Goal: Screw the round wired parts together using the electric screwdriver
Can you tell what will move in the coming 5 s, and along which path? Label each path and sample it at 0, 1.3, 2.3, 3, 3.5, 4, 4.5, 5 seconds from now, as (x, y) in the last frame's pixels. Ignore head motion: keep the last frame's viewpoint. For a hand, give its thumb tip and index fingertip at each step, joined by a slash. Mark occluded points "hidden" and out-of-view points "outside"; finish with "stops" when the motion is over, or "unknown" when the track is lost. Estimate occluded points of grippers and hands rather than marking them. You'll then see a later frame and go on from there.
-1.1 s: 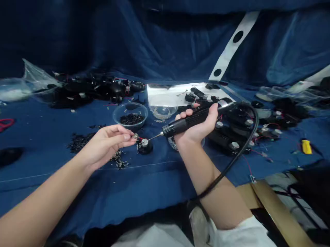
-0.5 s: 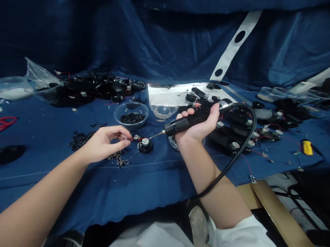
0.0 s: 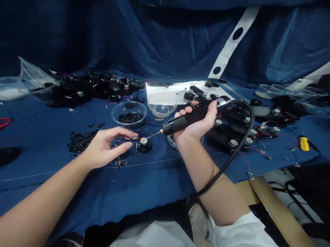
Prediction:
left hand: (131, 144)/(134, 138) (138, 142)/(134, 140) (127, 147)/(128, 143) (147, 161)/(153, 159) (133, 137)/(133, 131) (133, 140)/(126, 134) (133, 146)/(126, 140) (123, 142)/(127, 132)

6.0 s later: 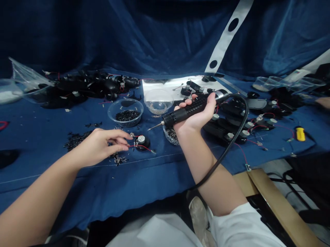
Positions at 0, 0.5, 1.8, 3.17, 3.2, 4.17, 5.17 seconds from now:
left hand: (130, 147)/(131, 142) (133, 162)/(139, 147) (139, 156)/(141, 156) (129, 147)/(130, 149) (129, 148)/(130, 150) (130, 152)/(128, 153) unknown

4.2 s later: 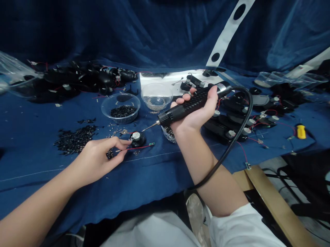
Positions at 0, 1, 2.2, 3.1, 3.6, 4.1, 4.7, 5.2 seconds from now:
black electric screwdriver: (189, 107) (187, 107) (187, 107) (182, 102) (165, 105) (158, 100) (152, 96) (148, 100)
round black part with red wires: (137, 139) hidden (133, 139) (133, 140) (135, 140) (138, 139) (138, 139) (132, 134)
right hand: (217, 84)/(193, 92) (214, 85)/(192, 92) (214, 85)/(193, 91) (172, 93)/(164, 99) (144, 109)/(147, 107) unknown

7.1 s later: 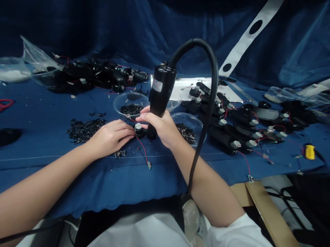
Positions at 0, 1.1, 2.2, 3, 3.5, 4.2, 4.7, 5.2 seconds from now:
black electric screwdriver: (160, 96) (160, 95) (166, 96) (196, 100) (189, 109) (182, 110) (161, 99) (152, 91)
right hand: (138, 114)/(141, 115) (139, 115)/(142, 114) (143, 113)/(145, 110) (168, 108)/(165, 105) (156, 115)/(158, 112) (151, 117)/(152, 114) (146, 112)/(150, 94) (136, 106)/(135, 97)

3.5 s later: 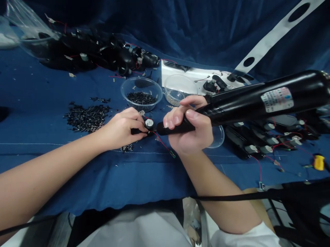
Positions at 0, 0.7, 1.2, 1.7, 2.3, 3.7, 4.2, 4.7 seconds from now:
black electric screwdriver: (240, 106) (224, 106) (201, 87) (189, 73) (190, 77) hidden (180, 76) (186, 79)
right hand: (184, 108)/(187, 105) (175, 110)/(176, 106) (183, 103)/(176, 79) (170, 92)/(157, 81) (166, 105)/(155, 79) unknown

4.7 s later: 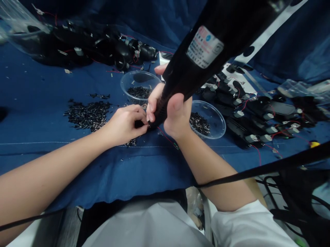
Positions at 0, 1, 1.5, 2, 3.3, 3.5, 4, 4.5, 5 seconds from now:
black electric screwdriver: (191, 67) (210, 77) (204, 79) (197, 82) (186, 89) (185, 90) (200, 82) (204, 83) (206, 82)
flat oval black plastic housing: hidden hidden hidden hidden (147, 67) (150, 68) (116, 77) (132, 119) (121, 127)
left hand: (147, 124)/(145, 127) (137, 120)/(142, 119) (145, 126)/(145, 129) (113, 90)/(115, 96) (155, 62)/(151, 59) (155, 59)/(150, 59) (118, 83)/(105, 62) (135, 118)/(132, 106) (124, 114)/(130, 112)
right hand: (169, 94)/(154, 73) (199, 85)/(181, 75) (198, 86)/(182, 79) (193, 84)/(174, 78) (180, 98)/(165, 85) (178, 98)/(164, 85) (194, 86)/(173, 82) (202, 85)/(179, 81) (206, 83)/(181, 80)

